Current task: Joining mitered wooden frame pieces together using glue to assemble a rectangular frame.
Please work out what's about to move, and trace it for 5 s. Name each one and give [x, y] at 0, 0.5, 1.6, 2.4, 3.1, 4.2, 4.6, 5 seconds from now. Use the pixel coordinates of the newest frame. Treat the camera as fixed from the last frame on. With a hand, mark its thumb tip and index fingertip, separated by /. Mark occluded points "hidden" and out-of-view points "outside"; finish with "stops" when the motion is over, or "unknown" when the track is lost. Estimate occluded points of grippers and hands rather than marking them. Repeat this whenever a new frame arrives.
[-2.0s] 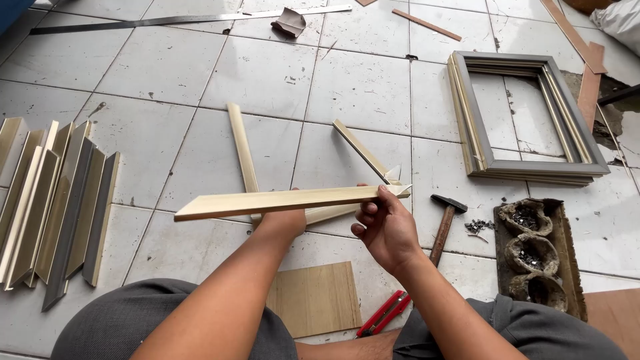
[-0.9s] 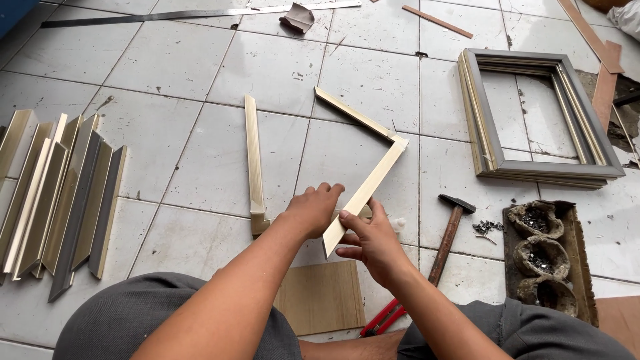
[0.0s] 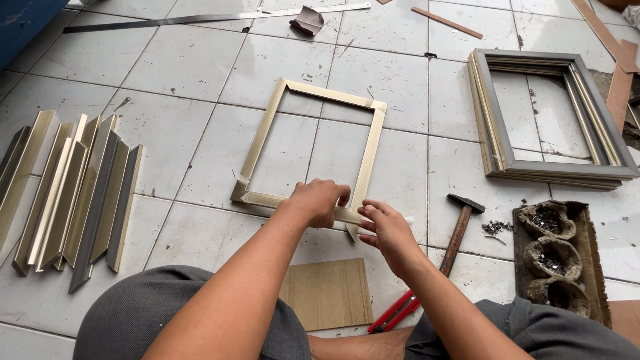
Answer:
left hand: [323, 217]/[340, 209] [360, 214]/[360, 206] [338, 192]/[336, 187] [341, 207]/[335, 204] [339, 219]/[347, 207] [365, 199]/[362, 209] [364, 218]/[359, 214] [365, 200]/[362, 208]
right hand: [368, 206]/[367, 202] [394, 193]/[363, 190] [372, 200]/[371, 194] [366, 204]/[361, 200] [367, 214]/[367, 206] [385, 199]/[369, 199] [381, 198]/[369, 197] [380, 200]/[370, 200]

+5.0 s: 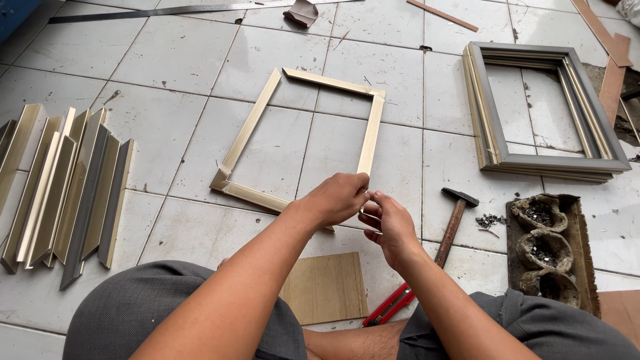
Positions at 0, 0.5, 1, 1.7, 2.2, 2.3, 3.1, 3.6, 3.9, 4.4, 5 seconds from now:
left hand: [363, 195]/[359, 203] [363, 216]/[361, 197] [360, 205]/[362, 208] [355, 184]/[356, 186] [362, 178]/[355, 197] [368, 188]/[358, 201] [331, 218]/[325, 204] [321, 211]/[320, 212] [331, 219]/[332, 214] [332, 222]/[339, 224] [334, 201]/[355, 202]
right hand: [378, 194]/[368, 194] [379, 194]/[367, 192] [378, 193]/[367, 194] [361, 204]/[357, 202] [361, 194]/[359, 210] [366, 194]/[358, 210] [371, 201]/[364, 203] [369, 202]/[362, 205] [367, 201]/[361, 206] [369, 200]/[362, 205] [365, 202]/[378, 216]

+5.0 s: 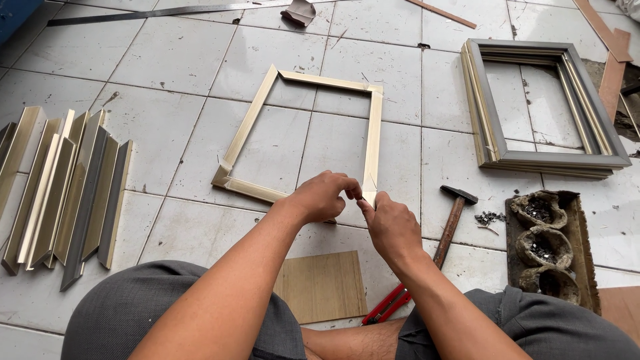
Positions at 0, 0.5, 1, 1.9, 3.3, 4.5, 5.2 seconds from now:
L-shaped cream wooden frame half: [248, 122] [234, 132] [257, 131] [268, 121] [262, 122] [254, 124] [232, 141]
L-shaped cream wooden frame half: [373, 144] [360, 140] [367, 151] [372, 153] [367, 152] [362, 149] [344, 144]
left hand: [334, 200]/[354, 202] [331, 206]/[339, 196] [312, 218]/[333, 217] [337, 207]/[342, 206] [337, 226]/[337, 212] [338, 221]/[353, 206] [338, 219]/[350, 201]
right hand: [364, 201]/[377, 215] [369, 206]/[364, 200] [360, 215]/[366, 215] [364, 220]/[363, 218] [362, 225]/[358, 217] [361, 228]/[353, 221] [361, 227]/[353, 223]

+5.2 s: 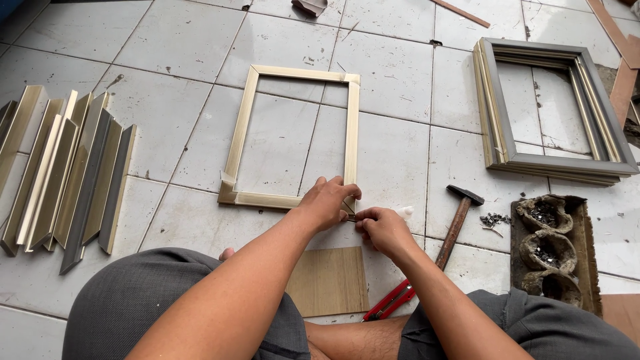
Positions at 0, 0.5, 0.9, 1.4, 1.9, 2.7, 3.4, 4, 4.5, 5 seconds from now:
small white glue bottle: [405, 212] [405, 212] [405, 212] [405, 212] [405, 212] [405, 212] [405, 212] [388, 212] [374, 224] [368, 225]
right hand: [366, 223]/[358, 220] [365, 222]/[357, 218] [366, 225]/[358, 219] [365, 225]/[357, 219] [363, 224]/[356, 219] [366, 225]/[357, 218] [428, 219]/[430, 201] [387, 224]/[388, 219] [373, 238]/[380, 231] [367, 235]/[377, 233]

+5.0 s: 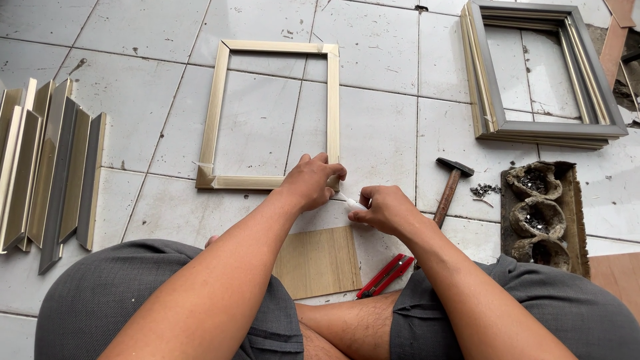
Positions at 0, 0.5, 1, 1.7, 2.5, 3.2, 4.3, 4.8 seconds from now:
L-shaped cream wooden frame half: [214, 110] [214, 110] [214, 110] [215, 110] [215, 112] [215, 112] [223, 107] [244, 96]
L-shaped cream wooden frame half: [333, 114] [333, 115] [333, 115] [333, 115] [333, 116] [333, 116] [343, 119] [359, 125]
small white glue bottle: [355, 205] [354, 205] [353, 204] [354, 204] [381, 178] [393, 178] stops
left hand: [329, 192]/[341, 179] [330, 192]/[341, 179] [329, 192]/[340, 179] [329, 192]/[341, 179] [329, 192]/[341, 180] [329, 191]/[341, 179] [332, 195]/[344, 190] [341, 200]/[347, 195]
right hand: [354, 215]/[365, 213] [351, 215]/[365, 213] [352, 214]/[363, 213] [352, 212]/[364, 212] [382, 189]/[384, 180] [412, 178]/[403, 155] [359, 202]/[358, 197] [362, 201]/[360, 200]

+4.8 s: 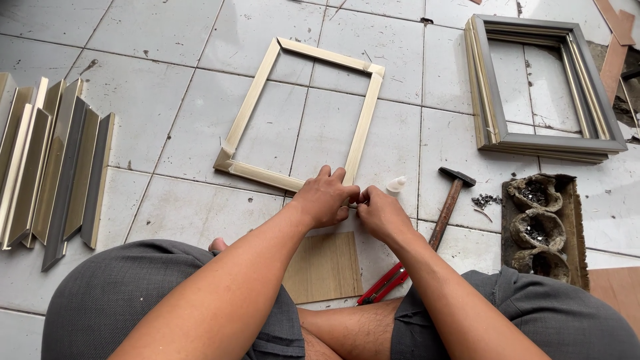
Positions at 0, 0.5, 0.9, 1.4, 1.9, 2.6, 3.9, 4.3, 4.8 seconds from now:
L-shaped cream wooden frame half: [250, 101] [250, 103] [250, 104] [262, 87] [303, 66] [309, 82] [344, 116] [341, 129] [328, 136]
L-shaped cream wooden frame half: [363, 132] [363, 132] [360, 134] [363, 131] [373, 139] [317, 180] [235, 139] [226, 132] [208, 144]
small white glue bottle: [395, 185] [395, 185] [395, 185] [395, 185] [400, 175] [395, 171] [390, 171] [386, 179] [378, 189]
left hand: [343, 205]/[349, 201] [347, 211]/[353, 192] [318, 179]/[307, 186] [320, 183]/[313, 172] [321, 168]/[303, 158] [242, 165]/[232, 141] [356, 192]/[376, 170] [334, 214]/[356, 184] [326, 201]/[325, 174]
right hand: [364, 207]/[362, 206] [362, 208]/[360, 205] [361, 213]/[362, 216] [399, 213]/[411, 182] [391, 182]/[394, 177] [389, 176]/[391, 169] [386, 178]/[386, 174] [382, 192]/[385, 186] [387, 202]/[389, 187]

